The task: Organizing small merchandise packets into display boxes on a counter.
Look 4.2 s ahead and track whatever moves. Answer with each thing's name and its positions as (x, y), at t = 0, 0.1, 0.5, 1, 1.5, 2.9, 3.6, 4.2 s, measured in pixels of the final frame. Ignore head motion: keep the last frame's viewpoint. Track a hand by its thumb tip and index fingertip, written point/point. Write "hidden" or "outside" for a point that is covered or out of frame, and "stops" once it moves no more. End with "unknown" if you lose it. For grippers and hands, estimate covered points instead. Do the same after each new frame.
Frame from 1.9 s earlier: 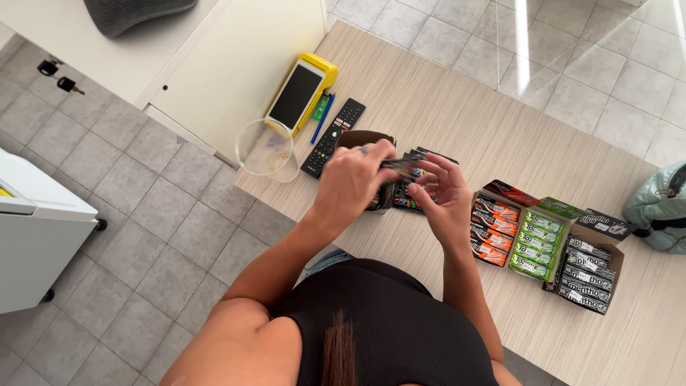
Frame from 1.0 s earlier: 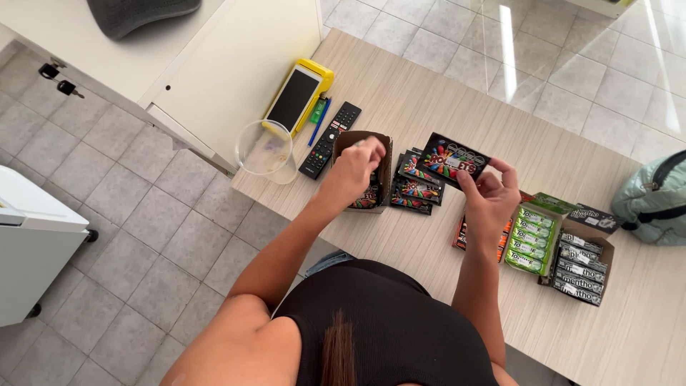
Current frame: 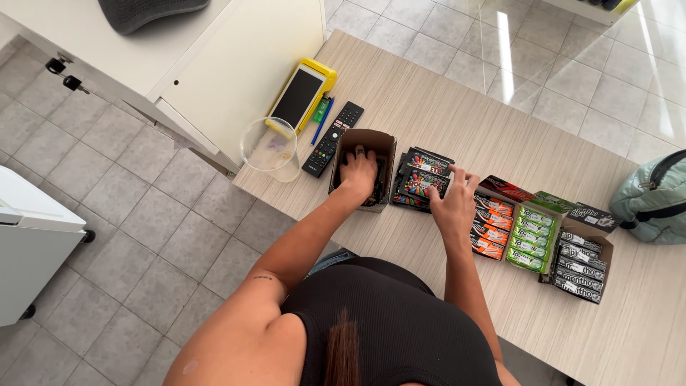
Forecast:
black Rocklets candy packet: hidden hidden hidden (386, 153) (389, 152) (361, 147) (370, 162) hidden
left hand: (366, 177)/(369, 161) (365, 172)/(367, 159) (358, 172)/(362, 174) (362, 166)/(375, 148) (403, 176)/(390, 143) (362, 151)/(358, 148) (362, 164)/(362, 162) (369, 162)/(371, 169)
right hand: (430, 191)/(450, 169) (430, 190)/(449, 167) (432, 189)/(449, 168) (433, 180)/(444, 163) (413, 179)/(428, 152) (361, 183)/(363, 180) (362, 203)/(362, 201) (366, 225)/(365, 204)

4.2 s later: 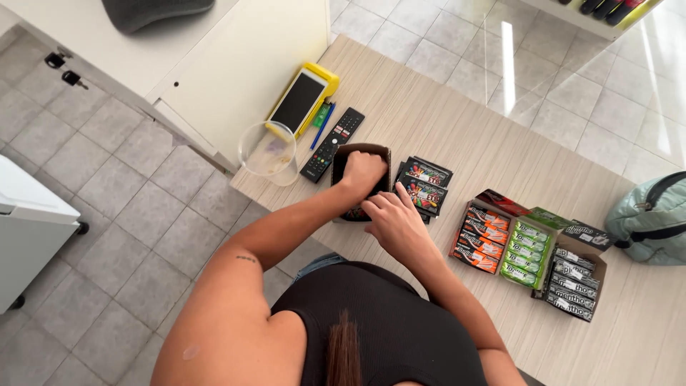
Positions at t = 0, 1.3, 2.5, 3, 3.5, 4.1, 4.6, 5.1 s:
brown cardboard candy box: (360, 182) (380, 164) (371, 153) stops
black Rocklets candy packet: (424, 196) (421, 192) (367, 151) (366, 151) (362, 142) (362, 142) (362, 142) hidden
black Rocklets candy packet: (429, 174) (429, 174) (429, 174) (429, 174) (427, 172) (426, 170) (385, 115) (367, 141)
left hand: (372, 168)/(374, 175) (378, 174)/(381, 174) (364, 190)/(356, 188) stops
right hand: (368, 232)/(367, 211) (413, 211)/(434, 182) (376, 161)/(374, 162) (375, 162)/(358, 145) (382, 120)/(382, 119) (431, 171)/(436, 162) (390, 121)/(396, 110) (378, 146)/(375, 144)

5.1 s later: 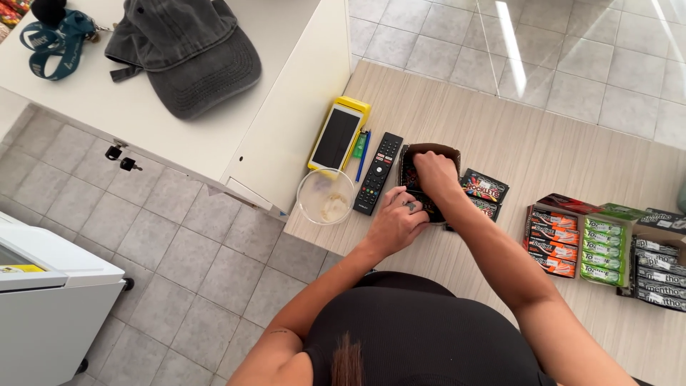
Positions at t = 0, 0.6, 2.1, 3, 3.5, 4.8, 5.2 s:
black Rocklets candy packet: (485, 187) (485, 187) (452, 153) (417, 171) (413, 178) (421, 181) (421, 181)
black Rocklets candy packet: (485, 209) (485, 209) (485, 209) (485, 209) (485, 209) (484, 155) (417, 189)
right hand: (426, 171)/(422, 170) (417, 151)/(419, 154) (446, 157)/(460, 134) (422, 164)/(410, 164) (421, 180)/(410, 174) (497, 161)/(505, 142) (430, 189)/(422, 182)

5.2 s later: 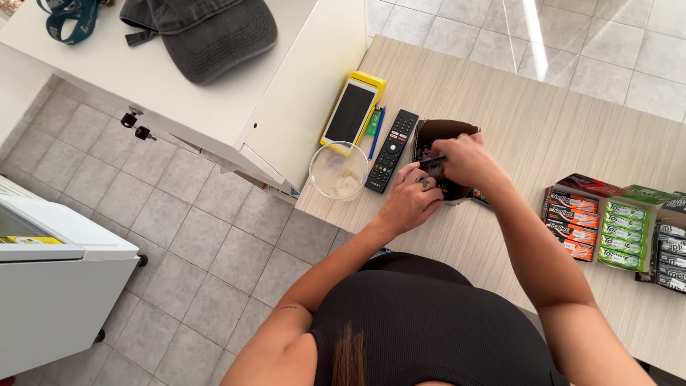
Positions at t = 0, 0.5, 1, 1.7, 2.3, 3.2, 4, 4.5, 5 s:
brown cardboard candy box: (445, 159) (447, 158) (447, 159) (445, 160) (444, 162) (447, 160) (445, 160) (449, 164) (463, 139)
black Rocklets candy packet: (433, 164) (431, 169) (416, 121) (391, 40) stops
black Rocklets candy packet: (480, 196) (480, 196) (480, 196) (490, 190) (455, 130) (427, 154) (431, 146) stops
left hand: (443, 199)/(436, 199) (444, 199)/(436, 198) (444, 199)/(437, 198) (445, 200)/(436, 199) (443, 200)/(436, 199) (442, 198)/(437, 198) (444, 201)/(444, 192) (443, 221)/(413, 155) (429, 221)/(435, 188)
right hand: (445, 166)/(438, 159) (446, 177)/(441, 174) (443, 175)/(430, 162) (494, 215)/(504, 187) (479, 135)/(477, 118) (437, 161)/(429, 148) (437, 152)/(437, 136) (449, 220)/(488, 198) (481, 172)/(516, 147)

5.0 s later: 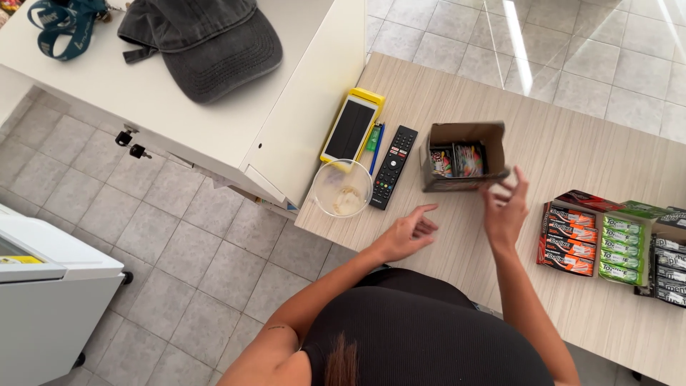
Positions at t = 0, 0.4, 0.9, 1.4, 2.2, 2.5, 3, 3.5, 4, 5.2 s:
brown cardboard candy box: (464, 157) (458, 152) (459, 105) (401, 67) (387, 58) stops
orange gum display box: (569, 236) (569, 236) (569, 236) (569, 236) (569, 236) (569, 236) (571, 224) (578, 236) (526, 211) (441, 191)
left hand: (433, 239)/(438, 206) (422, 227)/(429, 213) (419, 229)/(425, 221) (420, 231)/(424, 226) (421, 230)/(423, 230) (420, 228)/(422, 227) (424, 224)/(428, 224) (429, 228)/(432, 228) (444, 232)/(447, 230) (430, 191)/(435, 187)
right hand: (483, 190)/(518, 165) (432, 191)/(510, 152) (449, 142)/(481, 91) (400, 98)/(419, 50) (387, 98)/(412, 36) (436, 175)/(457, 137) (540, 250)/(598, 245) (542, 257)/(592, 256) (501, 247)/(504, 248) (481, 207)/(483, 194)

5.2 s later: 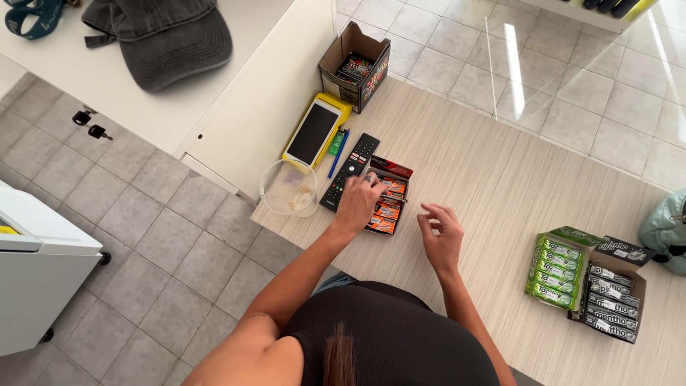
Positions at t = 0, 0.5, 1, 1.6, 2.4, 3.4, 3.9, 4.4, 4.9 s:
orange and black gum pack: (390, 195) (445, 204) (441, 203) stops
orange and black gum pack: hidden hidden (383, 198) (440, 222) (436, 213) stops
orange and black gum pack: hidden hidden hidden hidden (380, 210) (432, 231) (430, 226) (431, 224) (422, 224)
left hand: (380, 197)/(384, 193) (380, 219)/(390, 195) (369, 213)/(378, 202) (388, 229)/(394, 213) (373, 226)/(376, 216) (417, 218)/(420, 212) (380, 196)/(388, 183) (381, 187)/(387, 178) (409, 201)/(409, 208)
right hand: (420, 215)/(422, 203) (458, 207)/(468, 194) (451, 207)/(461, 198) (454, 230)/(463, 218) (440, 223)/(442, 210) (445, 238)/(451, 228) (442, 232)/(446, 225) (440, 231)/(444, 224) (430, 218)/(434, 208)

